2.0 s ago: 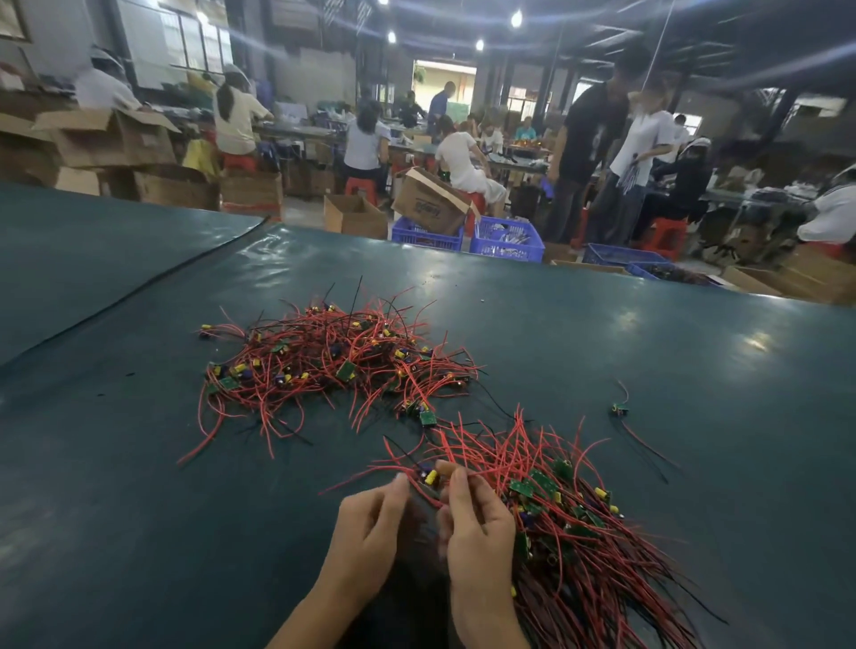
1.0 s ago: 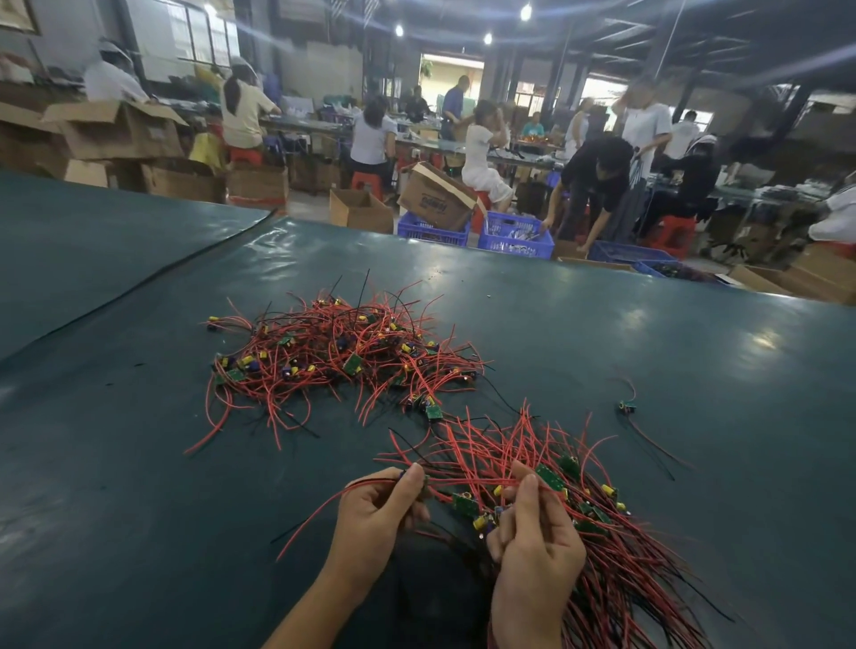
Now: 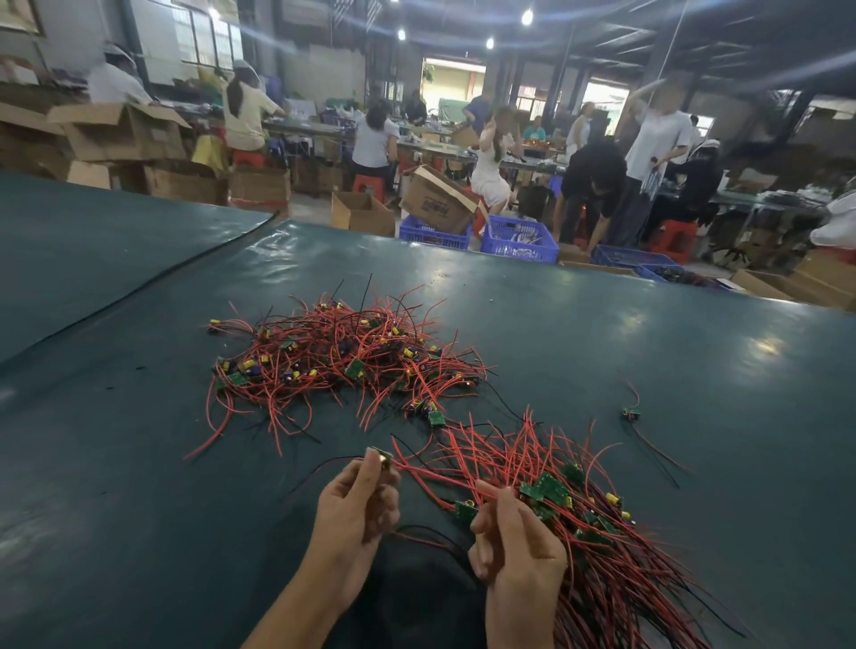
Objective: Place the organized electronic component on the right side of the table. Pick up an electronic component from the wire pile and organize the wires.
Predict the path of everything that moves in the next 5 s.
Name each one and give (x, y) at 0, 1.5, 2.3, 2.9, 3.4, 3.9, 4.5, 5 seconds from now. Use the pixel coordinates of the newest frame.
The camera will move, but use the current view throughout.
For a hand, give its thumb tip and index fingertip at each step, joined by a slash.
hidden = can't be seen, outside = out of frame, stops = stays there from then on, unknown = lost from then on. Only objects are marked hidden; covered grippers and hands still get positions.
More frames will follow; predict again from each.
small green circuit board with red and black wires: (383, 460) (443, 506) (417, 502) (401, 472) (563, 509) hidden hidden hidden
left hand: (381, 457)/(394, 472) (440, 494)/(436, 544) (432, 486)/(421, 529) (401, 449)/(411, 498) (599, 489)/(544, 533) (451, 396)/(441, 405) (440, 429)/(438, 399) (444, 431)/(439, 405)
right hand: (502, 491)/(471, 486) (452, 492)/(437, 507) (479, 486)/(451, 492) (432, 501)/(410, 508) unknown

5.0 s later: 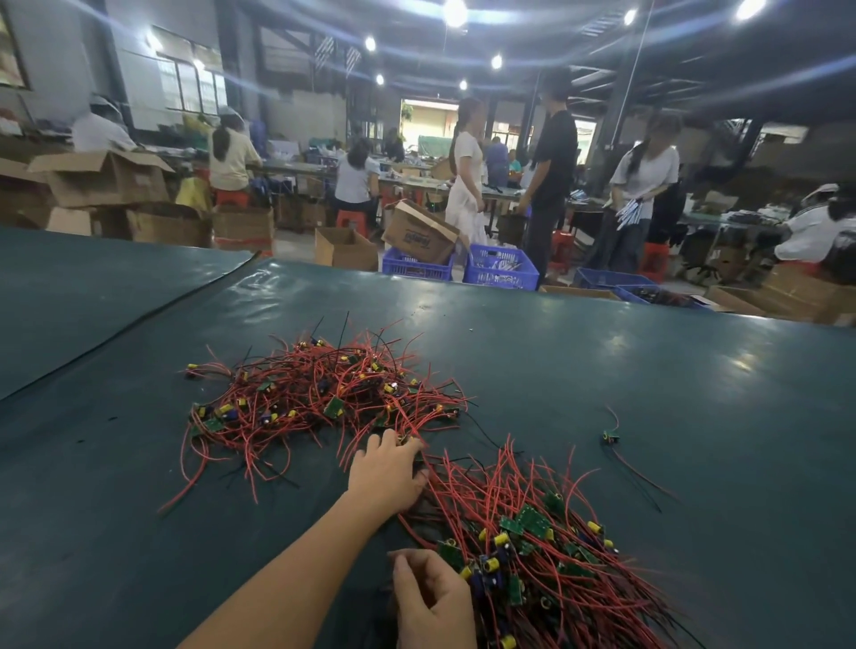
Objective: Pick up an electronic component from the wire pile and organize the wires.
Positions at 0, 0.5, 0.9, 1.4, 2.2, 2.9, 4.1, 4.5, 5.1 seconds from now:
small green circuit board with red and black wires: (417, 463) (359, 410) (380, 483) (404, 550) (403, 548) (392, 549) hidden hidden (412, 543)
left hand: (424, 466)/(419, 440) (376, 399)/(378, 393) (369, 462)/(399, 473) (402, 526)/(414, 559) (426, 534)/(430, 562) (428, 531)/(418, 564) unknown
right hand: (392, 558)/(378, 567) (388, 562)/(376, 572) (404, 545)/(403, 528) (412, 548)/(405, 531) (424, 534)/(407, 534) (414, 533)/(399, 545) unknown

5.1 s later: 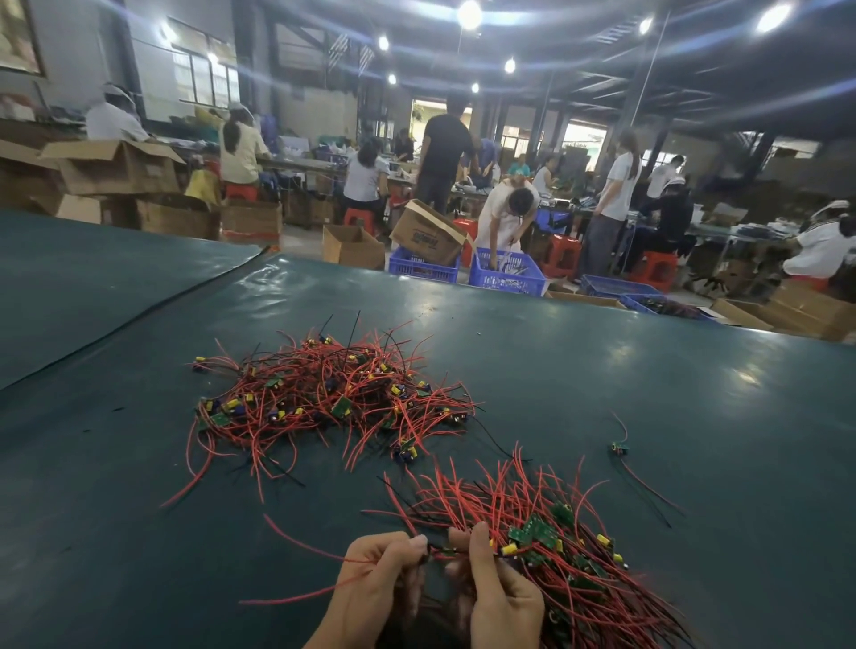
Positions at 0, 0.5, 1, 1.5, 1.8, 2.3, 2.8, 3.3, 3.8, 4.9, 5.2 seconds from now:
small green circuit board with red and black wires: (425, 551) (362, 509) (412, 545) (409, 536) (429, 559) (524, 546) hidden hidden hidden hidden hidden
small green circuit board with red and black wires: (341, 408) (341, 408) (341, 408) (341, 408) (341, 408) (341, 408) (341, 408) (344, 412) (352, 425) (389, 535) (399, 545)
left hand: (429, 534)/(402, 585) (361, 498)/(346, 538) (423, 536)/(396, 581) (418, 531)/(395, 568) (439, 539)/(440, 578) (368, 417)/(389, 453) (318, 452)/(305, 410) (356, 432)/(332, 392) (369, 424)/(360, 428) (383, 523)/(404, 513) (416, 546)/(423, 531)
right hand: (470, 511)/(446, 530) (477, 530)/(453, 540) (460, 533)/(435, 537) (462, 536)/(440, 536) (435, 535)/(414, 541) (524, 523)/(472, 544) (491, 533)/(463, 537) (483, 535)/(455, 542) (474, 533)/(448, 541) (416, 552)/(411, 534) (417, 550)/(405, 545)

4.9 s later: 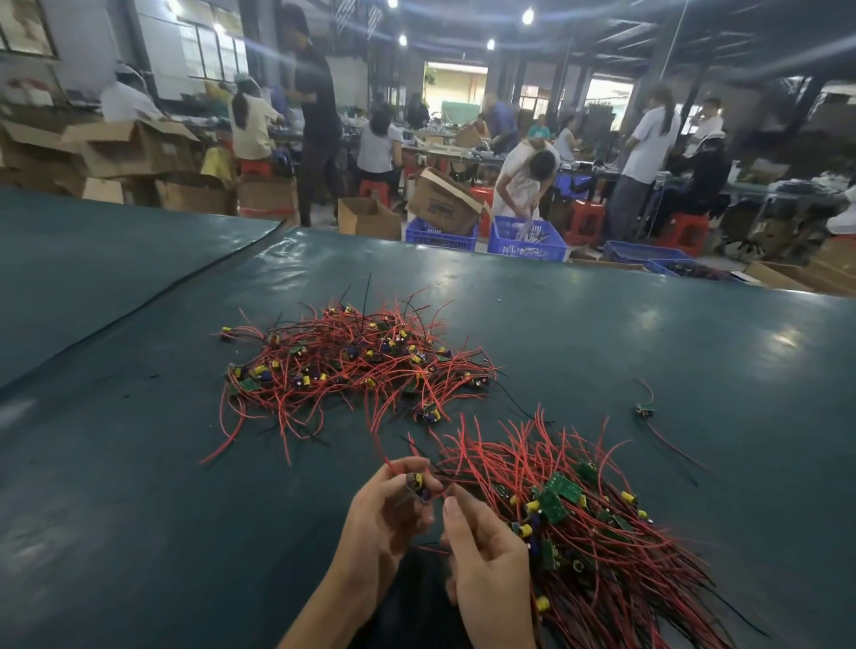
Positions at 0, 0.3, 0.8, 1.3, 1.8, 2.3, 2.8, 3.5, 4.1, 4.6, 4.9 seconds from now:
small green circuit board with red and black wires: (417, 486) (426, 495) (455, 507) (461, 497) (454, 499) (447, 493) (423, 484) (455, 495) (464, 494) (454, 500) (451, 493)
left hand: (410, 477)/(430, 468) (443, 498)/(449, 485) (462, 497)/(464, 509) (458, 505)/(465, 497) (465, 509)/(463, 499) (462, 501)/(456, 496) (427, 477)/(453, 473) (441, 490)/(447, 472) (468, 499)/(470, 482) (464, 500)/(467, 503) (461, 497)/(458, 504)
right hand: (443, 503)/(438, 486) (444, 502)/(433, 497) (470, 496)/(465, 489) (537, 483)/(536, 481) (467, 495)/(452, 498) (482, 488)/(474, 480) (452, 506)/(441, 480) (443, 511)/(456, 501) (455, 505)/(464, 509) (471, 492)/(459, 497) (529, 482)/(516, 482)

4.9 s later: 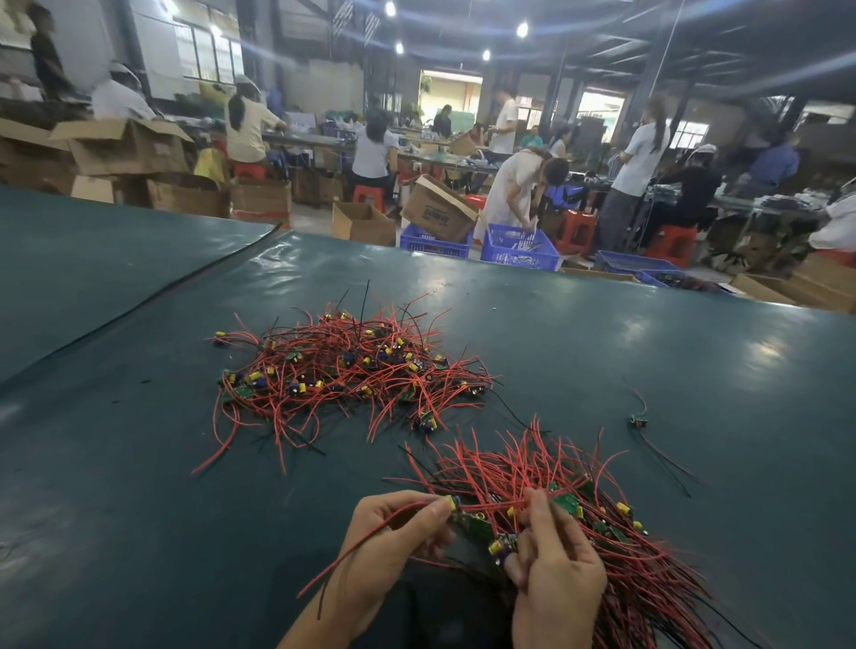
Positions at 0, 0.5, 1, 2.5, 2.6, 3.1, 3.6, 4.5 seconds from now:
small green circuit board with red and black wires: (452, 506) (447, 503) (509, 510) (557, 505) (565, 504) hidden hidden hidden
small green circuit board with red and black wires: (427, 422) (427, 422) (427, 422) (427, 422) (427, 422) (427, 422) (427, 417) (490, 342)
left hand: (461, 509)/(458, 517) (446, 508)/(454, 511) (436, 493)/(463, 515) (422, 503)/(432, 506) (421, 501)/(431, 506) (408, 492)/(419, 496) (402, 488)/(412, 490) (411, 488)/(419, 495)
right hand: (527, 494)/(515, 494) (484, 500)/(476, 490) (544, 495)/(514, 484) (563, 503)/(558, 509) (560, 512)/(565, 495) (434, 420)/(440, 402) (426, 416)/(433, 399) (505, 346)/(509, 330)

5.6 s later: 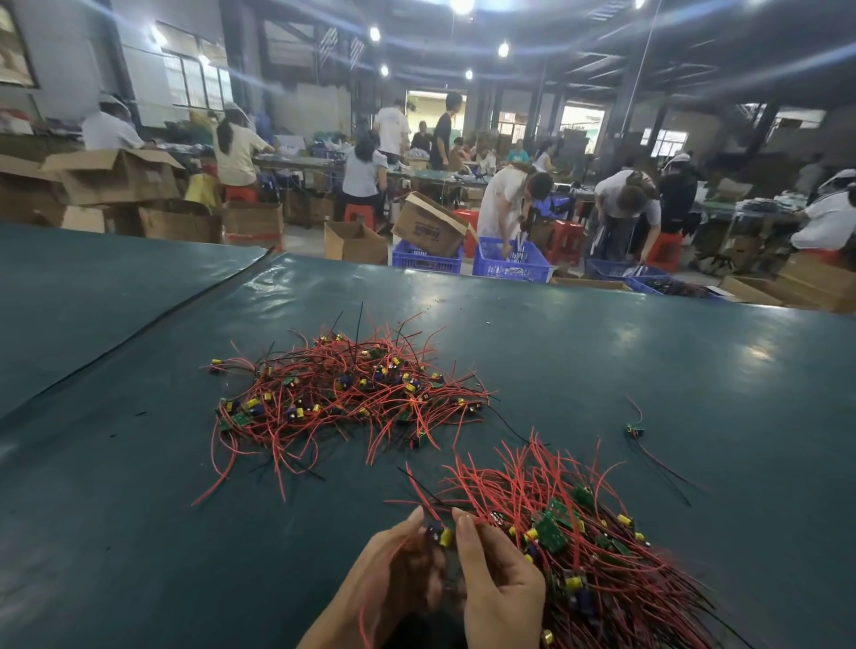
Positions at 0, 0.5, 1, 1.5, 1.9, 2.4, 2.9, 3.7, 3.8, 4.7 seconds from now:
small green circuit board with red and black wires: (440, 534) (438, 535) (423, 522) (422, 530) (416, 519) (421, 534) (466, 535) (421, 535) (426, 536) (422, 545)
left hand: (426, 515)/(443, 562) (448, 515)/(451, 557) (430, 507)/(430, 556) (429, 506)/(425, 568) (421, 493)/(434, 551) (422, 498)/(430, 557) (465, 545)/(466, 570) (423, 514)/(418, 579) (432, 516)/(420, 587) (434, 529)/(402, 581)
right hand: (455, 518)/(448, 513) (449, 519)/(440, 527) (527, 500)/(508, 495) (499, 505)/(478, 511) (519, 505)/(484, 503) (491, 505)/(448, 512) (467, 510)/(457, 518) (523, 499)/(515, 503) (537, 499)/(527, 499) (527, 501)/(499, 494)

